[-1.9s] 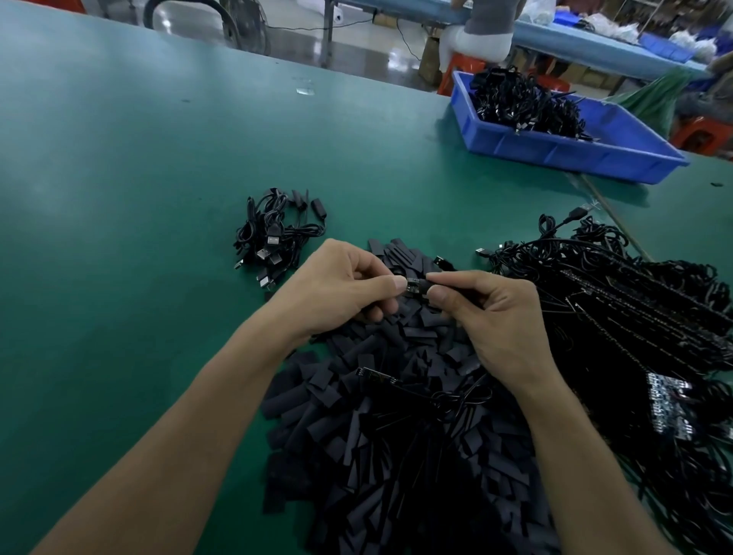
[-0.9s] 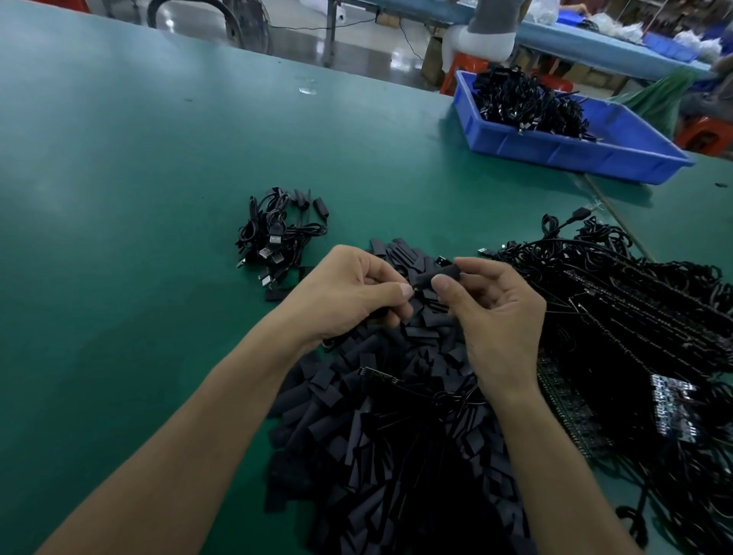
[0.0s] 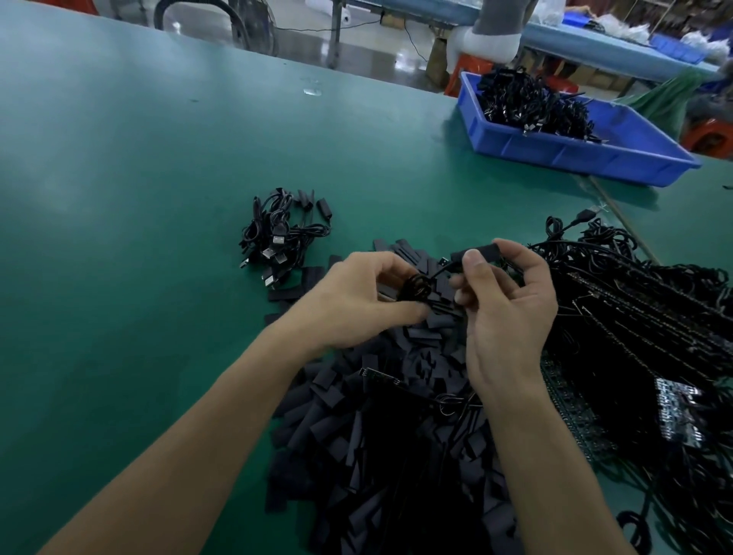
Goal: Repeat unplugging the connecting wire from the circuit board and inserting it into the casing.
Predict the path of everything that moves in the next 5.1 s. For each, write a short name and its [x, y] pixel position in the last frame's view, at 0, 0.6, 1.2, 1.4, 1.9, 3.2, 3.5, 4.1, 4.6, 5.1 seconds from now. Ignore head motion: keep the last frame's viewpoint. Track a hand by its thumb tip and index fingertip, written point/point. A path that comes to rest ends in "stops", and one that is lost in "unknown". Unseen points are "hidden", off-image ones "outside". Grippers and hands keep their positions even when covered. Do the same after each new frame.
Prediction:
black USB cable with small board: [412, 286] [291, 211] [273, 220] stops
black sleeve casing: [474, 257] [293, 197] hidden hidden hidden hidden hidden hidden hidden hidden
black USB cable with small board: [426, 396] [414, 385] [490, 271] [445, 248] [348, 250] [349, 281] stops
black sleeve casing: hidden hidden hidden hidden [403, 326] [451, 277] [451, 276] [443, 285] [441, 288] [436, 287]
left hand: [425, 307]/[422, 286] [301, 190]/[299, 186] [370, 207]/[384, 234] [446, 239]/[459, 268] [371, 217]/[381, 257] [386, 264]/[399, 268] [387, 262]/[398, 265] [391, 270]/[405, 272] [386, 273]/[400, 277] [391, 275]/[396, 274]
right hand: [465, 255]/[492, 244] [380, 365]/[375, 369] [495, 233]/[489, 224] [464, 216]/[466, 211] [390, 330]/[398, 320] [438, 274]/[443, 263] [435, 271]/[438, 261] [433, 290]/[430, 270] [427, 293]/[425, 274] [417, 290]/[416, 273]

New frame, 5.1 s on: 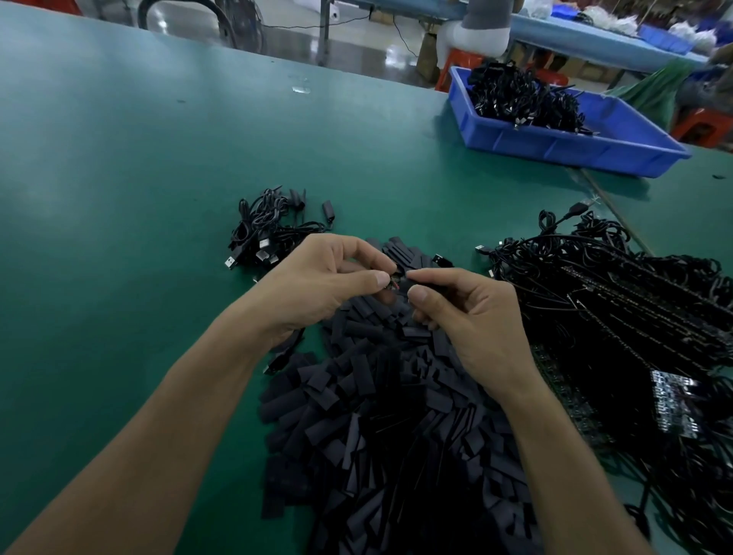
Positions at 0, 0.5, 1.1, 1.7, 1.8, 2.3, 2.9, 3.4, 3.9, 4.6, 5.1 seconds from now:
black USB cable with small board: [340, 288] [341, 294] [342, 289] [343, 290] [342, 290] [344, 292] [347, 291] [345, 291] [362, 284] [360, 272] [367, 270]
black sleeve casing: [428, 286] [431, 293] [424, 289] [424, 290] [422, 288] [424, 291] [426, 290] [424, 293] [425, 270] [419, 257] [437, 250]
left hand: [383, 275]/[388, 274] [391, 280]/[383, 291] [389, 285]/[388, 283] [388, 287]/[388, 286] [387, 284]/[388, 282] [390, 286]/[393, 286] [389, 282]/[390, 284] [394, 287]/[392, 287] [393, 283]/[395, 265] [401, 273]/[389, 260] [418, 281]/[402, 262]
right hand: [410, 290]/[408, 273] [414, 292]/[412, 279] [412, 287]/[410, 277] [412, 290]/[410, 279] [410, 293]/[410, 274] [414, 287]/[411, 279] [406, 294]/[406, 271] [405, 293]/[408, 274] [419, 272]/[446, 242] [434, 257]/[451, 229] [445, 251]/[458, 242]

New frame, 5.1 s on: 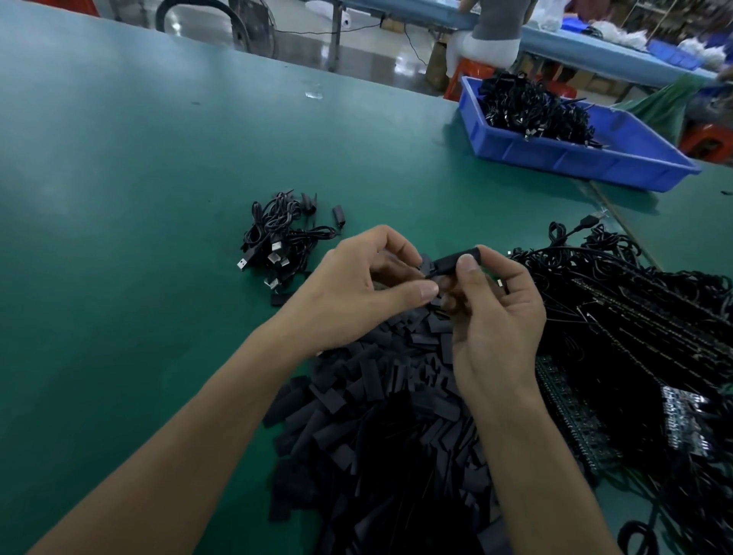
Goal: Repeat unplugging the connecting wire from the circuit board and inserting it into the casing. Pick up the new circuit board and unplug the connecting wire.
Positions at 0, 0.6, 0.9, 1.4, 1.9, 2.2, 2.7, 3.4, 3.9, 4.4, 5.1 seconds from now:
black USB cable with small board: [395, 280] [338, 230] [296, 219] [290, 219] [286, 231] stops
black sleeve casing: [456, 261] [359, 183] [272, 187] [284, 187] stops
green circuit board panel with cables: hidden hidden hidden [637, 268] [655, 276] [664, 181] [537, 200] [538, 204] [498, 198] [519, 233] [517, 245]
black USB cable with small board: hidden hidden hidden hidden hidden hidden [439, 230] [435, 256] [320, 232] [357, 243] [411, 283]
left hand: [432, 290]/[416, 270] [353, 215]/[350, 220] [312, 209]/[299, 201] [325, 236]/[324, 231] [363, 271]/[366, 272] [404, 271]/[400, 269] [466, 222]/[443, 248] [495, 261]/[485, 246] [457, 213]/[413, 176] [469, 225]/[477, 236] [449, 334]/[439, 319]
right hand: [459, 260]/[471, 253] [456, 278]/[462, 257] [432, 303]/[427, 293] [618, 257]/[605, 227] [632, 240]/[636, 259] [695, 142]/[683, 169] [550, 152]/[549, 163] [498, 161]/[533, 187] [561, 211]/[572, 192] [558, 242]/[549, 227] [490, 241]/[502, 229]

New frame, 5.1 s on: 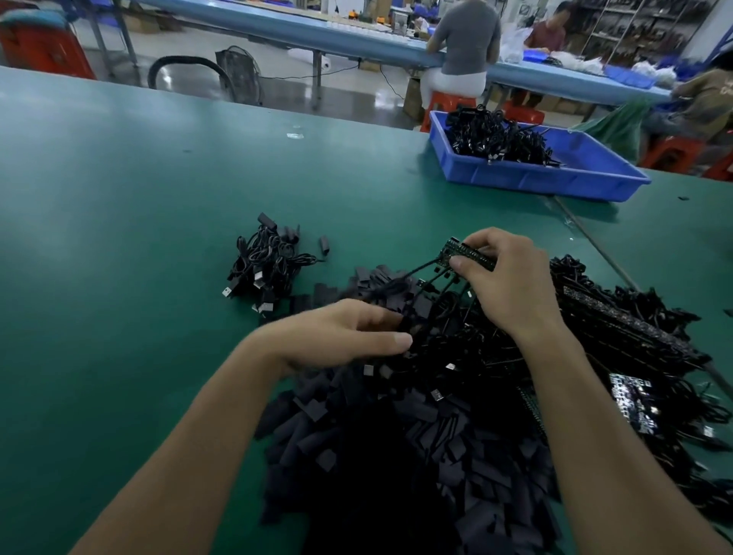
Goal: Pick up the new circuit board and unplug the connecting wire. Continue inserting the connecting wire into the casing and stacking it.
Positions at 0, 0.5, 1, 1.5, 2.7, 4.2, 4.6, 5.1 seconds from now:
green circuit board panel with cables: [472, 257] [474, 254] [472, 273] [482, 278] [456, 430] stops
black USB cable with small board: [384, 298] [403, 305] [401, 303] [337, 235] [329, 276] [340, 285] stops
black sleeve casing: hidden hidden hidden hidden [375, 308] [419, 281] stops
left hand: [415, 339]/[411, 328] [451, 250]/[439, 252] [441, 250]/[441, 258] [367, 199]/[372, 207] [354, 274]/[354, 262] [371, 281]/[370, 277] stops
right hand: [449, 255]/[459, 244] [442, 255]/[450, 249] [443, 256]/[440, 258] [453, 250]/[453, 250] [364, 312]/[373, 311] [403, 279]/[403, 273] [399, 286]/[402, 269] [397, 293]/[403, 274]

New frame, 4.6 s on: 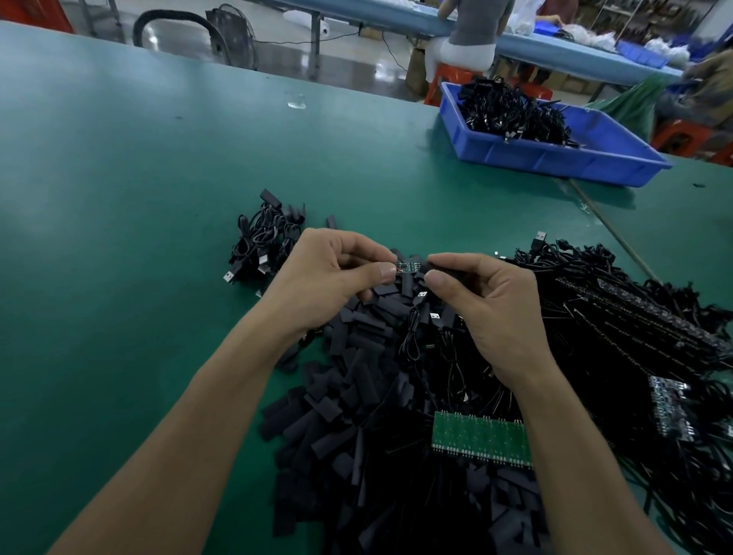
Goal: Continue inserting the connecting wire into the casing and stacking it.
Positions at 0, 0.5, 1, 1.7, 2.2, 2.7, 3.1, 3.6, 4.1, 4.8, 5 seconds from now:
green circuit board panel with cables: [496, 441] [496, 441] [496, 441] [496, 441] [496, 441] [496, 441] [496, 441] [496, 441] [496, 441] [515, 455] [503, 456]
black USB cable with small board: [356, 274] [356, 275] [358, 275] [360, 279] [364, 279] [366, 281] [375, 285] [377, 279] [381, 279] [289, 224] [282, 235]
black sleeve casing: [447, 272] [446, 277] [448, 274] [444, 278] [440, 276] [440, 277] [440, 283] [435, 252] [437, 250] hidden hidden
left hand: [389, 270]/[391, 266] [391, 272]/[392, 268] [395, 275]/[397, 268] [394, 279]/[398, 272] [406, 268]/[393, 283] [401, 268]/[396, 290] [407, 277]/[401, 300] [406, 268]/[413, 281] [415, 268]/[421, 276] [302, 200]/[286, 197] [297, 216]/[280, 202]
right hand: [424, 276]/[429, 257] [422, 284]/[429, 263] [437, 276]/[431, 269] [425, 290]/[427, 266] [428, 281]/[429, 261] [422, 282]/[424, 263] [421, 290]/[423, 269] [426, 261]/[455, 226] [437, 253]/[451, 226] [443, 465]/[417, 380] [467, 481]/[419, 374]

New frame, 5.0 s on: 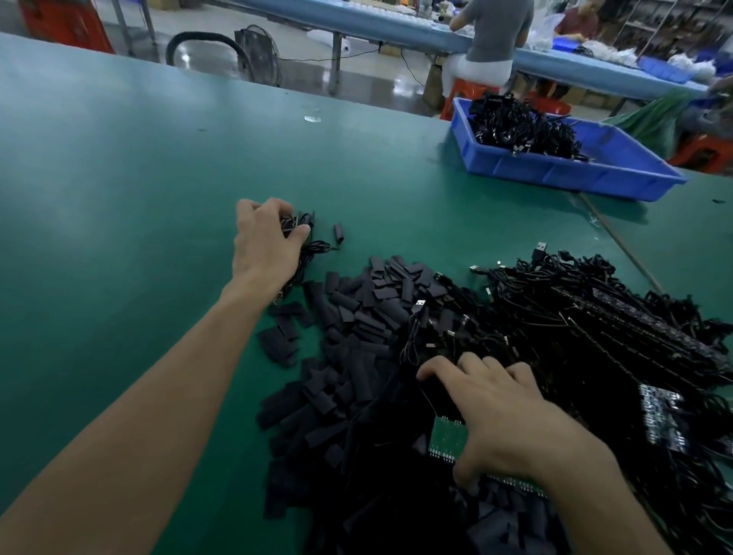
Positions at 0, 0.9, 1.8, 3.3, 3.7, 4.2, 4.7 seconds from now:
green circuit board panel with cables: [487, 454] [483, 346] [526, 303] [425, 410] stops
black USB cable with small board: hidden [426, 335] [333, 252] [350, 268] [354, 271] stops
left hand: [304, 222]/[289, 209] [450, 305]/[434, 307] [334, 180]/[346, 210] [373, 264]/[383, 248] [379, 268]/[387, 254] [382, 269]/[389, 259] [382, 276]/[394, 266]
right hand: [454, 480]/[413, 374] [448, 311]/[443, 312] [487, 279]/[489, 283] [426, 270]/[419, 256] [421, 266]/[420, 258] [413, 272]/[418, 257] [404, 281]/[408, 261]

